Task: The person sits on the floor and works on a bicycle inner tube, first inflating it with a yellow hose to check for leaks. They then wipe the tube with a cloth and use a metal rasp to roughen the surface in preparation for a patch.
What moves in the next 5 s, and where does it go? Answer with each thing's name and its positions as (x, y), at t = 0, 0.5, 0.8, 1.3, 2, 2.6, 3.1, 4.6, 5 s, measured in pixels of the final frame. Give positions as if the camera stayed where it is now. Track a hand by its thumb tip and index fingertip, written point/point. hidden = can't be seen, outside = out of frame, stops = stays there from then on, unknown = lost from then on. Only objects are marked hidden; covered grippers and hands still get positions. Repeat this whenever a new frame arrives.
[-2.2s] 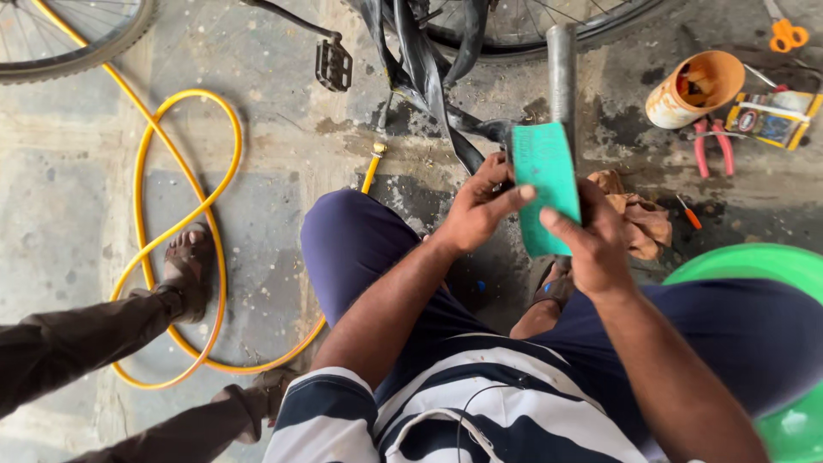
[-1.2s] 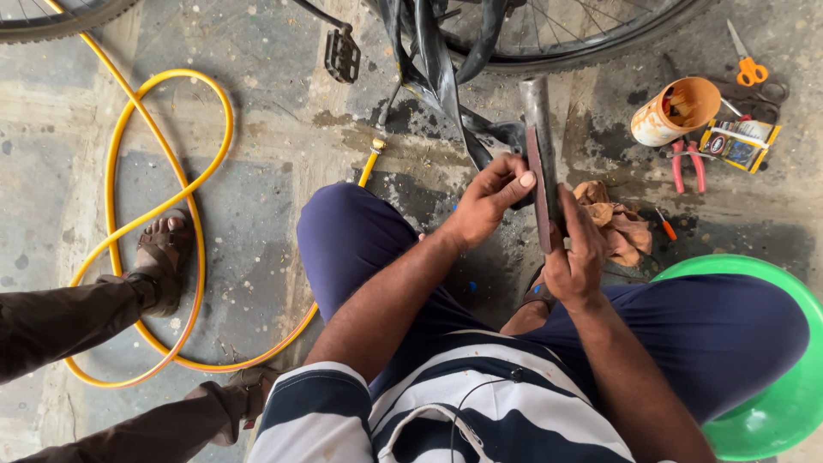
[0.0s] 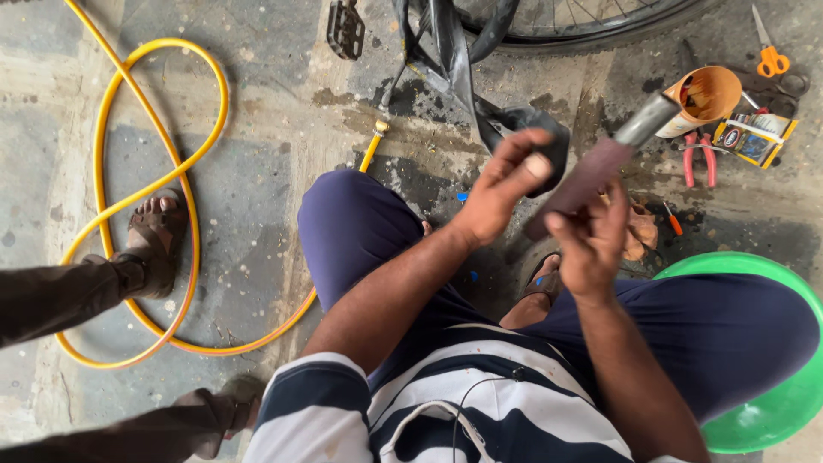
metal pipe: (589, 176) (571, 183) (570, 183) (573, 179) (611, 124) (552, 207) (589, 126) (566, 162) (558, 156)
green-backed maroon sandpaper: (579, 188) (572, 179) (570, 179) (576, 166) (625, 93) (557, 182) (605, 92) (576, 133) (565, 125)
black bicycle inner tube: (465, 90) (474, 100) (464, 99) (476, 99) (475, 107) (464, 98) stops
left hand: (539, 167)/(541, 140) (541, 180)/(542, 163) (545, 177)/(549, 167) (546, 180)/(549, 174) (550, 194)/(547, 187) (535, 193)/(526, 190) (525, 200)/(513, 198) (517, 214)/(511, 204) (514, 210)/(515, 200)
right hand: (558, 218)/(601, 169) (567, 212)/(592, 160) (565, 208)/(589, 159) (560, 190)/(585, 158) (597, 131)/(644, 73) (571, 145)/(616, 94) (575, 119)/(623, 69) (555, 143)/(592, 101) (551, 142)/(582, 100)

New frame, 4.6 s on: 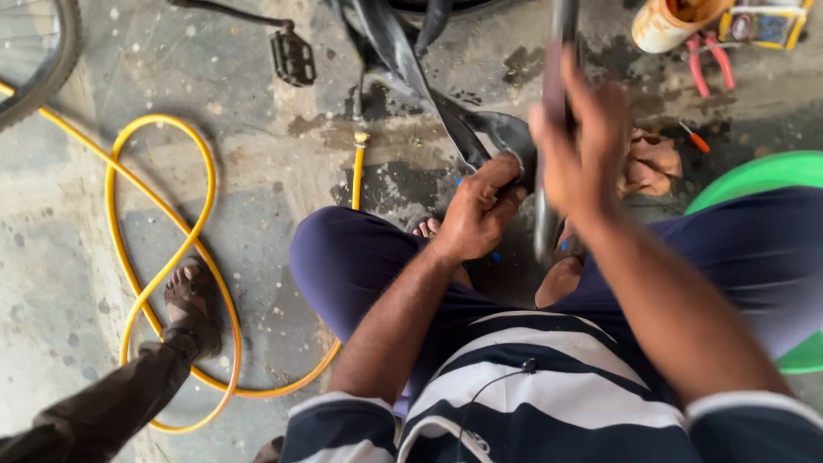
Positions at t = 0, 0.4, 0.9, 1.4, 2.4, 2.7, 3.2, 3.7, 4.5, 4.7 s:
metal pipe: (553, 126) (543, 121) (553, 73) (559, 139) (526, 125) (531, 189) (526, 132) (541, 81) (562, 78) (528, 191)
green-backed maroon sandpaper: (554, 93) (541, 87) (557, 44) (558, 105) (523, 92) (524, 163) (524, 104) (545, 49) (568, 44) (522, 166)
left hand: (519, 189)/(510, 182) (515, 186)/(512, 176) (516, 176)/(508, 166) (518, 172)/(507, 164) (513, 170)/(511, 159) (507, 165)/(507, 153) (513, 169)/(510, 154) (513, 170)/(505, 164) (513, 178)/(516, 165) (516, 181)/(524, 165)
right hand: (536, 108)/(561, 53) (531, 108)/(550, 55) (534, 86)/(560, 30) (531, 130)/(546, 76) (514, 122)/(532, 67) (520, 159)/(536, 105) (517, 131)/(535, 77) (525, 88)/(554, 31) (540, 94)/(566, 45) (518, 158)/(537, 108)

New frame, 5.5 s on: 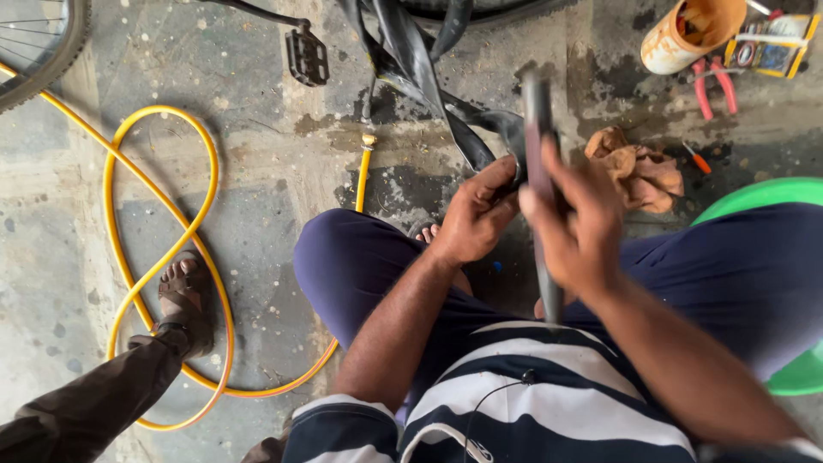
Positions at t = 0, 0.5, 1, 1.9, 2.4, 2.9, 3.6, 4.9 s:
metal pipe: (543, 193) (551, 126) (572, 89) (563, 179) (533, 184) (530, 118) (525, 151) hidden
green-backed maroon sandpaper: (539, 167) (552, 91) (580, 54) (556, 141) (523, 154) (525, 76) (518, 124) hidden
black bicycle inner tube: (445, 108) (445, 111) (435, 112) (443, 112) (433, 109) (432, 111) (428, 111) (439, 50)
left hand: (524, 199)/(534, 178) (521, 203)/(526, 177) (519, 199)/(520, 161) (517, 200)/(523, 162) (513, 197)/(520, 168) (512, 193)/(515, 164) (506, 190)/(512, 163) (565, 120)/(567, 102)
right hand: (535, 162)/(555, 114) (537, 120)/(568, 69) (549, 94)/(582, 44) (541, 159)/(550, 114) (524, 157)/(533, 114) (521, 112)/(539, 67) (514, 149)/(527, 106) (483, 70)/(487, 47)

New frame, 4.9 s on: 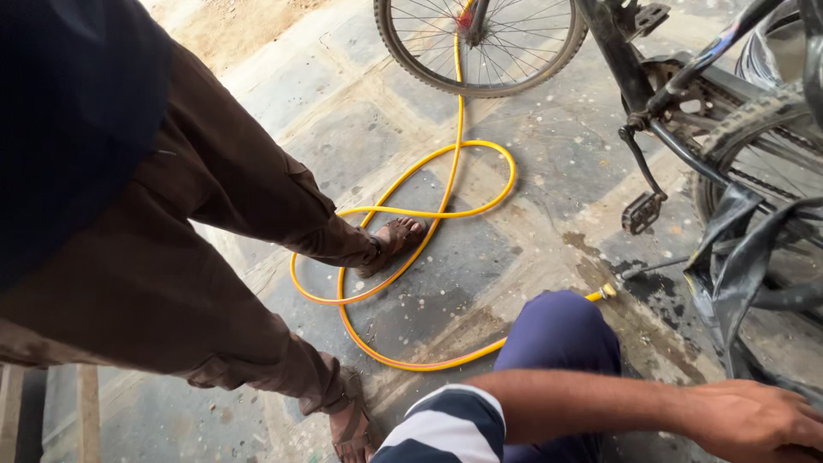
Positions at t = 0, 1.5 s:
black bicycle inner tube: (736, 302) (723, 344)
right hand: (775, 353)/(801, 344) outside

